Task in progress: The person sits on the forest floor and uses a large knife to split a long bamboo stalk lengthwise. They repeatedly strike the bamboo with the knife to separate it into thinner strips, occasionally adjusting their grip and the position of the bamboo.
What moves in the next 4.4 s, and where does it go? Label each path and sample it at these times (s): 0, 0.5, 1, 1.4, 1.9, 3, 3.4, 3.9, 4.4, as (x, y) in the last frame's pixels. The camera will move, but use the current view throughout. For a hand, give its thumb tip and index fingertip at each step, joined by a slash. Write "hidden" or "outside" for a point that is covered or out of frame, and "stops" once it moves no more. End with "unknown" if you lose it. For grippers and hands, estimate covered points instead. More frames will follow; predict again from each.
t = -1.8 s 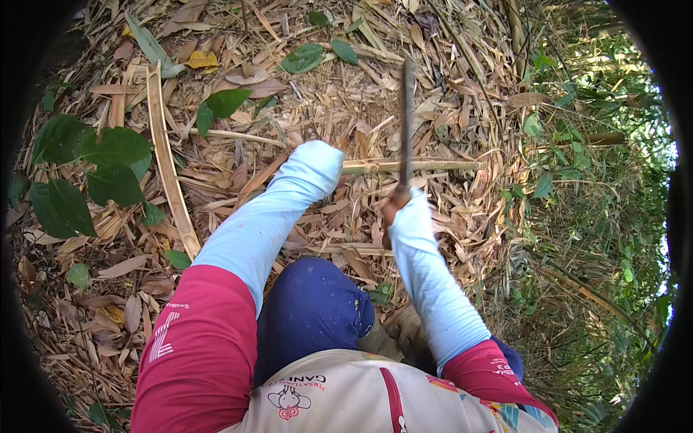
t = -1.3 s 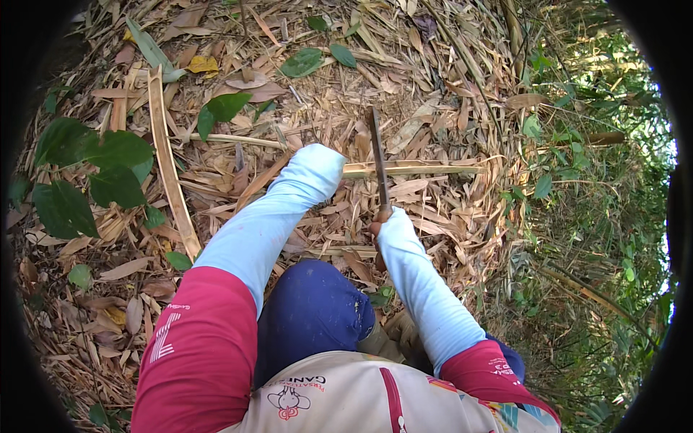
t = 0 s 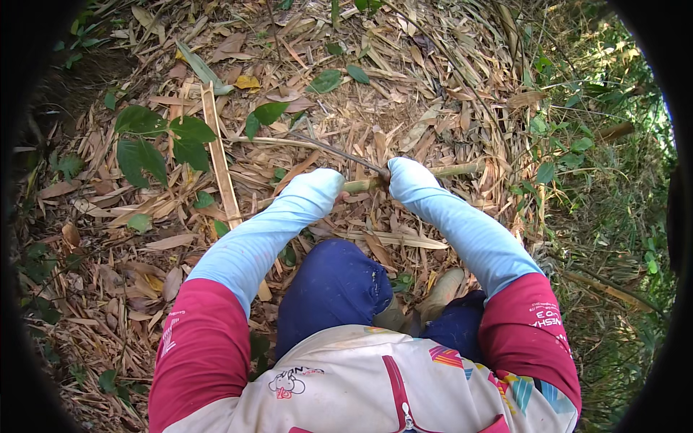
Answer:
machete with wooden handle: (352, 158) (345, 156) (358, 169) (370, 169) (391, 119) (413, 98) (447, 115) (426, 206) (438, 197)
split green bamboo stalk: (366, 184) (369, 188) (383, 200) (393, 199) (383, 156) (377, 134) (386, 128) (370, 102) (414, 103)
left hand: (345, 196)/(330, 194) (344, 205)/(329, 201) (351, 217)/(337, 212) (360, 218)/(347, 210) (368, 207)/(350, 188) (389, 110)/(364, 106) (375, 73)/(361, 81) (337, 37)/(331, 50) (425, 24)/(397, 28)
right hand: (387, 177)/(391, 179) (391, 177)/(392, 177) (397, 187)/(401, 189) (409, 185)/(413, 187) (409, 167)/(420, 165) (407, 169)/(417, 160) (435, 202)/(444, 193) (448, 251)/(458, 245) (446, 244)/(456, 238)

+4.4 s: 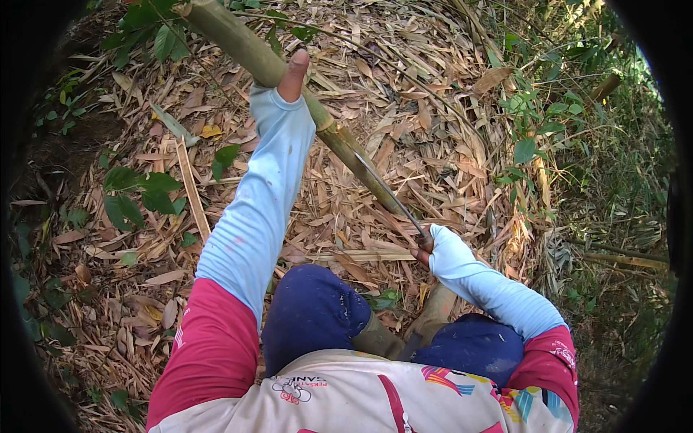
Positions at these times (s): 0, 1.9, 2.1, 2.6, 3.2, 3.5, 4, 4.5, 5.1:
machete with wooden handle: (398, 204) (442, 164) (422, 134) (396, 131) (517, 65) (519, 6) (151, 37) (417, 134) (385, 149)
split green bamboo stalk: (317, 116) (261, 72) (249, 102) (251, 124) (240, 171) (264, 229) (278, 264) (248, 217) (319, 165)
thin bamboo strip: hidden (442, 153) (442, 153) (445, 142) (450, 122) (454, 104) (174, 103) (172, 217) (172, 217)
left hand: (291, 40)/(287, 52) (238, 30)/(235, 42) (203, 68)/(202, 81) (188, 103)/(193, 123) (212, 167)/(213, 173) (265, 240)/(253, 227) (285, 277)/(272, 256) (200, 232)/(212, 217) (216, 184)/(247, 167)
right hand: (416, 251)/(428, 244) (443, 204)/(455, 199) (443, 174)/(445, 172) (423, 154)/(422, 150) (487, 117)/(496, 111) (471, 50)/(480, 54) (149, 99)/(169, 87) (421, 198)/(432, 187) (394, 215)/(403, 213)

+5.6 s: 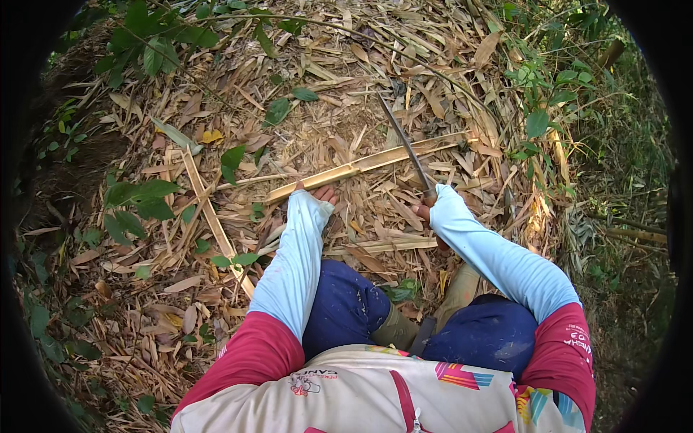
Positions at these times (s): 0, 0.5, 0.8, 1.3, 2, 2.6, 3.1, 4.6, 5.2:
machete with wooden handle: (409, 152) (401, 169) (399, 167) (373, 144) (363, 141) (372, 116) (374, 112) (401, 86) (384, 146)
left hand: (294, 182)/(315, 185) (335, 190)/(324, 178) (333, 192)/(323, 178) (341, 176)/(328, 167) (349, 174)/(331, 165) stops
right hand: (413, 209)/(426, 205) (414, 224)/(425, 219) (409, 223)/(417, 216) (383, 195)/(395, 185) (368, 186)/(379, 177) (366, 176)/(374, 169) (364, 174)/(373, 167) (366, 160)/(374, 158) (378, 182)/(385, 179)

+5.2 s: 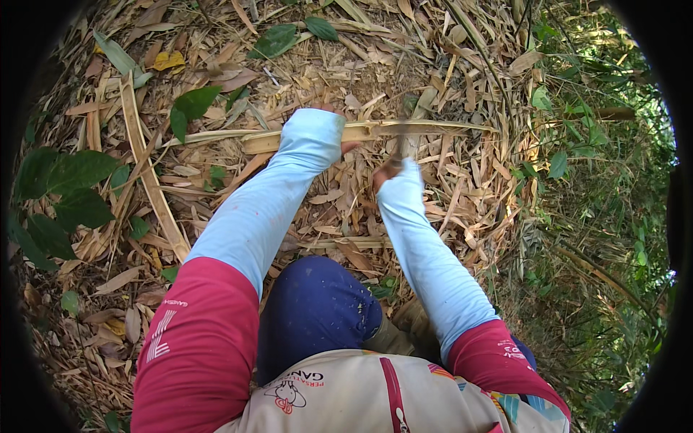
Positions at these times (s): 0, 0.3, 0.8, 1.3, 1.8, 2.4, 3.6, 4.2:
machete with wooden handle: (402, 124) (442, 75) (447, 79) (471, 76) (463, 77) (519, 111) (380, 128) (391, 114)
right hand: (383, 166)/(392, 164) (386, 148)/(398, 147) (389, 156)/(400, 154) (402, 147)/(411, 146) (401, 149)/(411, 146) (398, 150)/(407, 149) (372, 189)/(381, 181) (378, 179)/(387, 173)

